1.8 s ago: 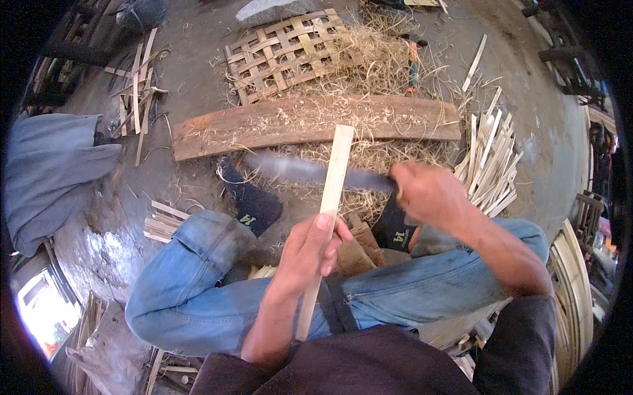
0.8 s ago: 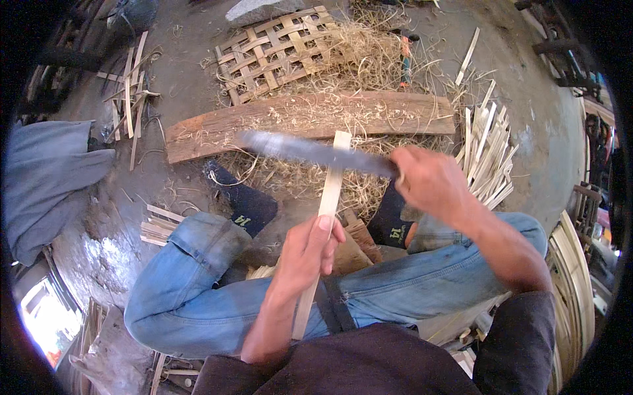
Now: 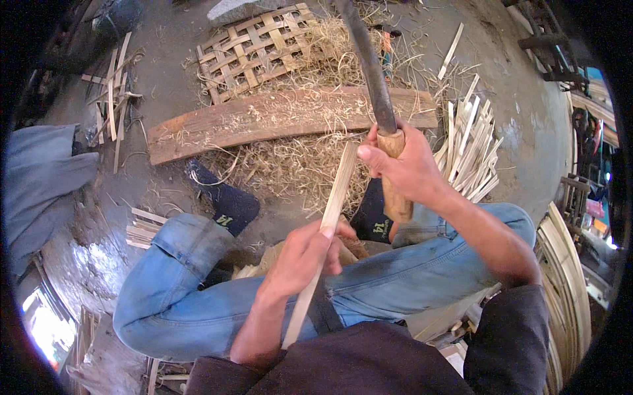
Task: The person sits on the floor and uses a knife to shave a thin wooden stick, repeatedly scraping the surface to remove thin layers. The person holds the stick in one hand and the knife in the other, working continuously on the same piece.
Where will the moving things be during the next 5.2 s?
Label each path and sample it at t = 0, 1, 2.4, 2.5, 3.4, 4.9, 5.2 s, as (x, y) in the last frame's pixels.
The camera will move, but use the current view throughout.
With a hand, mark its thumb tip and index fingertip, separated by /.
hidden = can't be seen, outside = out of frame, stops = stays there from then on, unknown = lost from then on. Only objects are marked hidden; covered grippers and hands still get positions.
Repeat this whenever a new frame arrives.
large knife with wooden handle: (382, 109) (321, 169) (329, 191) (334, 163) (337, 175) (312, 234) (302, 220)
thin pale bamboo strip: (320, 244) (311, 258) (314, 263) (309, 262) (310, 262) (291, 261) (278, 260)
left hand: (329, 218)/(346, 236) (319, 209)/(333, 230) (315, 213)/(330, 233) (315, 213)/(330, 233) (315, 247)/(334, 239) (281, 269)/(295, 251) (267, 268)/(297, 257)
right hand: (361, 152)/(371, 145) (375, 185)/(374, 168) (383, 187)/(381, 179) (383, 185)/(381, 177) (386, 201)/(384, 183) (363, 202)/(364, 199) (360, 217)/(356, 207)

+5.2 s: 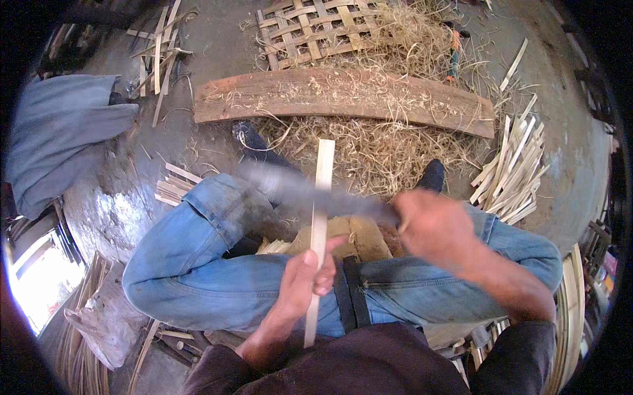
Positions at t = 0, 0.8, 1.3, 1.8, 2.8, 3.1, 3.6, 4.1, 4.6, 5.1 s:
large knife with wooden handle: (351, 204) (353, 210) (360, 192) (413, 143) (367, 194) (370, 184) (383, 156) (415, 122) (579, 116) (571, 175)
thin pale bamboo strip: (318, 242) (318, 248) (317, 255) (352, 269) (330, 263) (330, 259) (330, 264) (367, 229) (548, 155) hidden
left hand: (306, 249)/(338, 242) (308, 259)/(344, 270) (311, 259)/(342, 269) (364, 241)/(381, 245) (333, 237)/(349, 252) (334, 237)/(350, 252) (331, 236)/(351, 238) (380, 185)/(378, 176) (352, 178)/(359, 169) (126, 247)/(128, 222)
right hand: (411, 213)/(409, 201) (409, 213)/(412, 201) (405, 223)/(408, 211) (390, 190)/(401, 175) (421, 203)/(422, 189) (417, 209)/(416, 192) (418, 196)/(421, 184) (395, 159)/(402, 146) (565, 109)/(575, 109) (566, 172)/(569, 171)

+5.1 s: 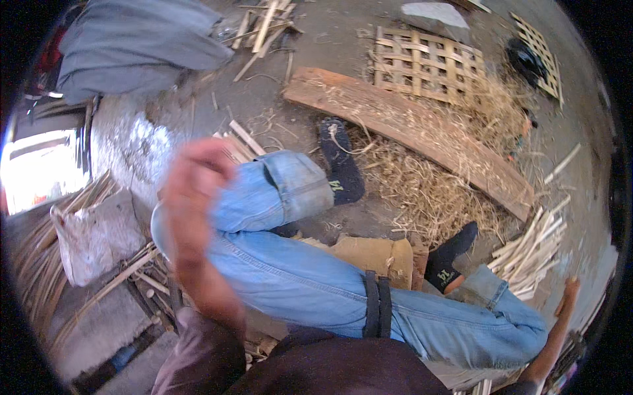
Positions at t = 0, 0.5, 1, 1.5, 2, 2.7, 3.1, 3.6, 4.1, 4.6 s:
large knife with wooden handle: (570, 279) (563, 284) (563, 282) (553, 285) (561, 280) (558, 284) (554, 284) (555, 266) (553, 195) (410, 184)
thin pale bamboo strip with a knot at the tip: hidden hidden hidden hidden hidden hidden (231, 135) (162, 71) (408, 61) (401, 124)
left hand: (218, 167)/(230, 144) (244, 145)/(238, 144) (268, 143)/(256, 144) (268, 140)/(254, 140) (257, 145)/(244, 141) (252, 142)/(238, 139) (237, 141)/(229, 137) (105, 53)/(126, 38) outside (343, 83)/(364, 91)
right hand: (566, 276)/(569, 276) (560, 283)/(557, 287) (560, 283)/(559, 286) (552, 288)/(551, 291) (557, 284)/(556, 286) (553, 287)/(552, 289) (550, 289)/(549, 291) (554, 271)/(553, 274) (540, 206)/(544, 191) (398, 198)/(410, 191)

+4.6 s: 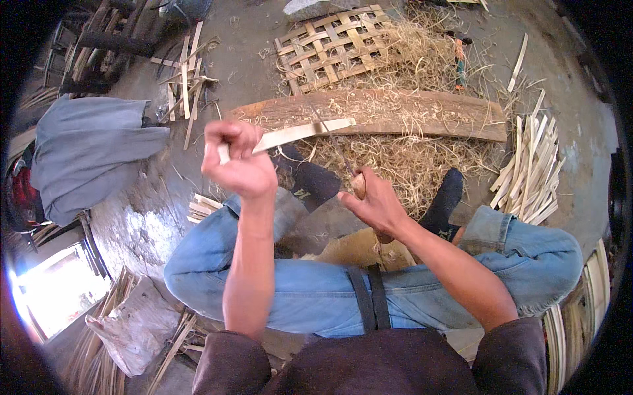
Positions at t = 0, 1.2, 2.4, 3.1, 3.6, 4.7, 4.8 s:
large knife with wooden handle: (351, 171) (318, 177) (364, 156) (414, 106) (399, 171) (424, 135) (408, 189)
thin pale bamboo strip with a knot at the tip: (282, 136) (307, 132) (329, 144) (384, 167) (373, 196) (383, 202) (381, 208)
left hand: (212, 139)/(233, 133) (232, 181)/(254, 183) (274, 210)/(293, 199) (376, 197)/(390, 194) (367, 208)/(386, 219) (385, 216)/(385, 231) (383, 216)/(383, 231)
right hand: (343, 190)/(357, 176) (329, 209)/(337, 190) (360, 168)/(366, 172) (384, 153)/(395, 137) (432, 189)/(430, 174) (454, 152)/(455, 147) (446, 163)/(446, 159)

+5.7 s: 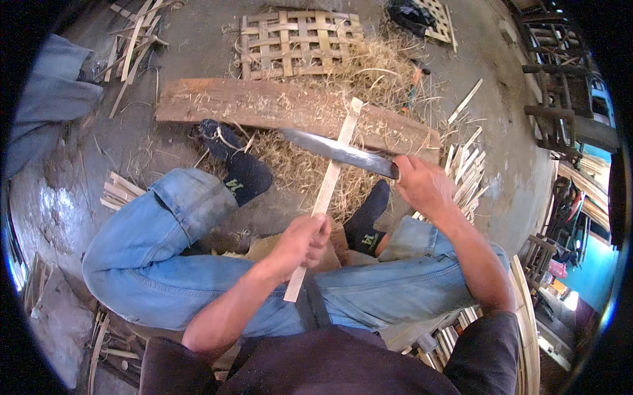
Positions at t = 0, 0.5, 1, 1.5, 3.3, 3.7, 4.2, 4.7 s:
large knife with wooden handle: (370, 162) (334, 212) (353, 175) (377, 149) (346, 183) (394, 131) (352, 178) (339, 194)
thin pale bamboo strip with a knot at the tip: (323, 199) (314, 195) (310, 194) (323, 209) (321, 213) (321, 210) stops
left hand: (321, 215)/(324, 232) (311, 209)/(319, 226) (310, 200)/(314, 219) (321, 223)/(325, 241) (318, 230)/(320, 242) (320, 226)/(324, 237) (319, 216)/(323, 229) (318, 220)/(317, 233)
right hand: (404, 170)/(408, 159) (360, 231)/(364, 215) (380, 192)/(381, 187) (398, 175)/(403, 166) (381, 184)/(389, 174) (408, 163)/(411, 156) (376, 204)/(381, 192) (367, 220)/(371, 208)

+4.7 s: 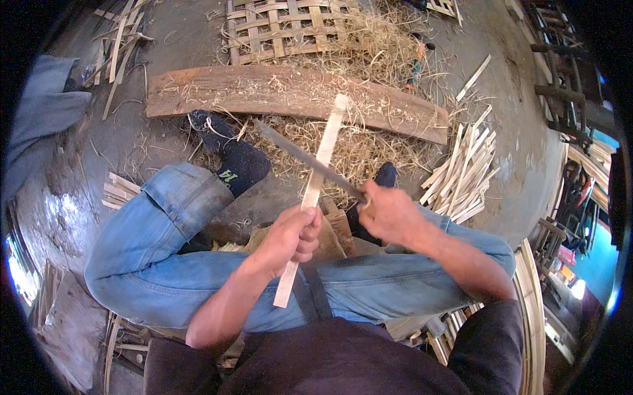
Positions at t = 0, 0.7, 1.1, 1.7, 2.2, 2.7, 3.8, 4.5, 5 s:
large knife with wooden handle: (338, 180) (334, 173) (365, 145) (430, 119) (326, 195) (341, 167) (346, 162) (432, 97) (376, 133)
thin pale bamboo strip with a knot at the tip: (312, 199) (316, 198) (319, 211) (345, 192) (311, 180) (322, 189) (318, 194) (312, 200) (314, 207)
left hand: (314, 210)/(313, 225) (321, 212)/(335, 208) (321, 220)/(324, 232) (332, 221)/(337, 221) (306, 201)/(315, 215) (318, 212)/(318, 230) (315, 208)/(310, 229) (311, 209)/(307, 229) (315, 210)/(327, 216)
right hand: (369, 206)/(373, 194) (371, 193)/(375, 178) (386, 167)/(390, 157) (402, 124)/(404, 128) (368, 200)/(372, 192) (386, 176)/(389, 168) (396, 154)/(396, 153) (432, 130)/(432, 129) (405, 150)/(408, 142)

